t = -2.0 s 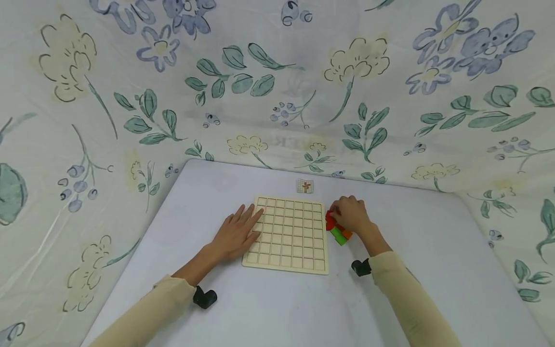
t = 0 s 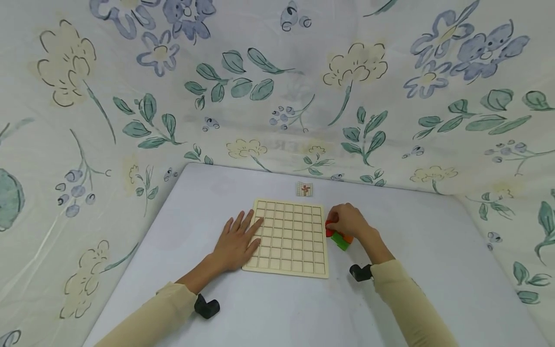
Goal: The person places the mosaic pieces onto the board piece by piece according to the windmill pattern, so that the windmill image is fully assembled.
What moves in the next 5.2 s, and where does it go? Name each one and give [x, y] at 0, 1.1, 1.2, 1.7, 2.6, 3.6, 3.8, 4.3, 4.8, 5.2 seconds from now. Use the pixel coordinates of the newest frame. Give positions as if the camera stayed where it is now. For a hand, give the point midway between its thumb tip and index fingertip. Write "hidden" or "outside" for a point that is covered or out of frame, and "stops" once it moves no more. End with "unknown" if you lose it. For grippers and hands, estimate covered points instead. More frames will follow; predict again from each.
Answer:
red quarter-circle mosaic piece: [330, 223] [289, 216] stops
red quarter-circle mosaic piece: [341, 217] [341, 217] [341, 217] [341, 217] hidden [342, 218] [342, 218] [336, 216] [317, 217] [296, 224]
right hand: [323, 225] [284, 212] [283, 213] [283, 215] [316, 219] [336, 219] [337, 220] [333, 218] [307, 217] [291, 223]

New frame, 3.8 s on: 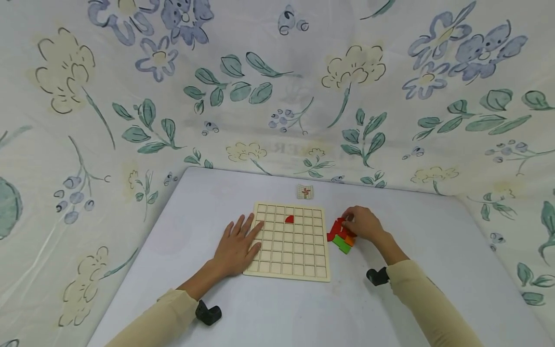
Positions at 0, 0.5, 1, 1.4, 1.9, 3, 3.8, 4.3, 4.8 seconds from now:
red quarter-circle mosaic piece: [343, 221] [337, 218] [317, 219] [296, 227] [289, 229] stops
right hand: [337, 223] [334, 221] [307, 219] [291, 226] [284, 227] [283, 230] [304, 228] [320, 220] [325, 224]

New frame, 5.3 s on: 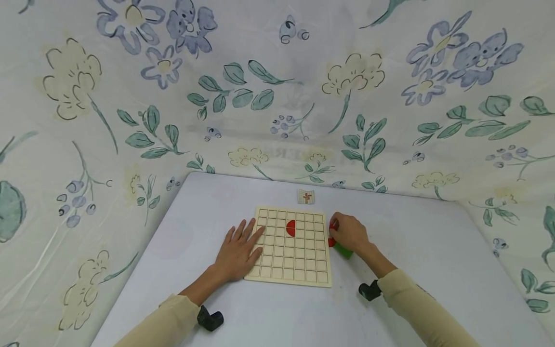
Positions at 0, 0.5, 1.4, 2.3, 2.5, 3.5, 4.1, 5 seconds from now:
red quarter-circle mosaic piece: [334, 226] [329, 222] [316, 225] [301, 233] stops
right hand: [326, 228] [319, 223] [310, 226] [296, 229] [295, 231] [298, 232] [316, 236] [346, 241]

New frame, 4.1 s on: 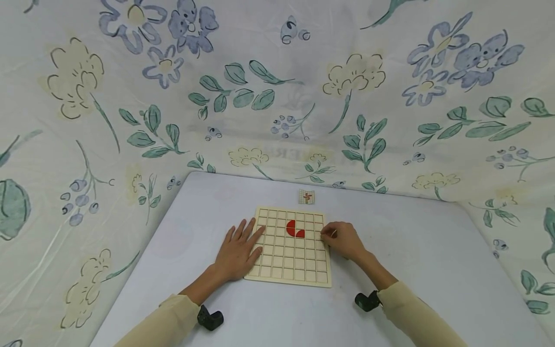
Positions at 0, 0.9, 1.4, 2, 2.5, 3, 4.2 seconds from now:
red quarter-circle mosaic piece: [356, 240] [357, 240] [358, 240] [356, 238] [358, 237] [358, 233] [330, 229]
right hand: [316, 236] [346, 241] [350, 240] [347, 238] [348, 239] [347, 234] [322, 227]

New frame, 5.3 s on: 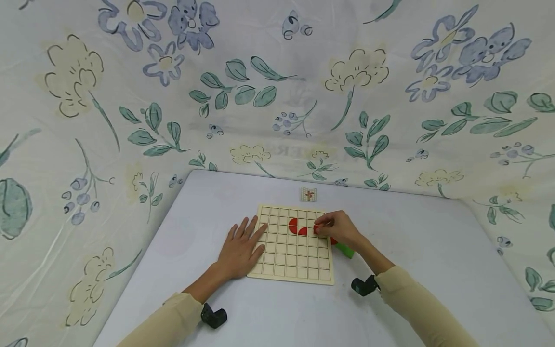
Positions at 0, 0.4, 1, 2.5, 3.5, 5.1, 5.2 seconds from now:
red quarter-circle mosaic piece: [338, 233] [338, 233] [338, 233] [338, 233] [340, 235] [310, 236] [305, 236]
right hand: [310, 229] [307, 230] [304, 231] [326, 228] [333, 235] [307, 235] [302, 236]

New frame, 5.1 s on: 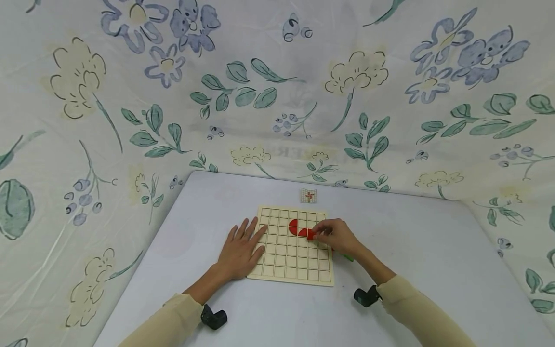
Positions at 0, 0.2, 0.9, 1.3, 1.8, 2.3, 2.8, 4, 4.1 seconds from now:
red quarter-circle mosaic piece: [310, 237] [305, 237] [291, 239] stops
right hand: [307, 236] [302, 237] [287, 237] [285, 240] [288, 240] [306, 238] [322, 236] [341, 233] [340, 233]

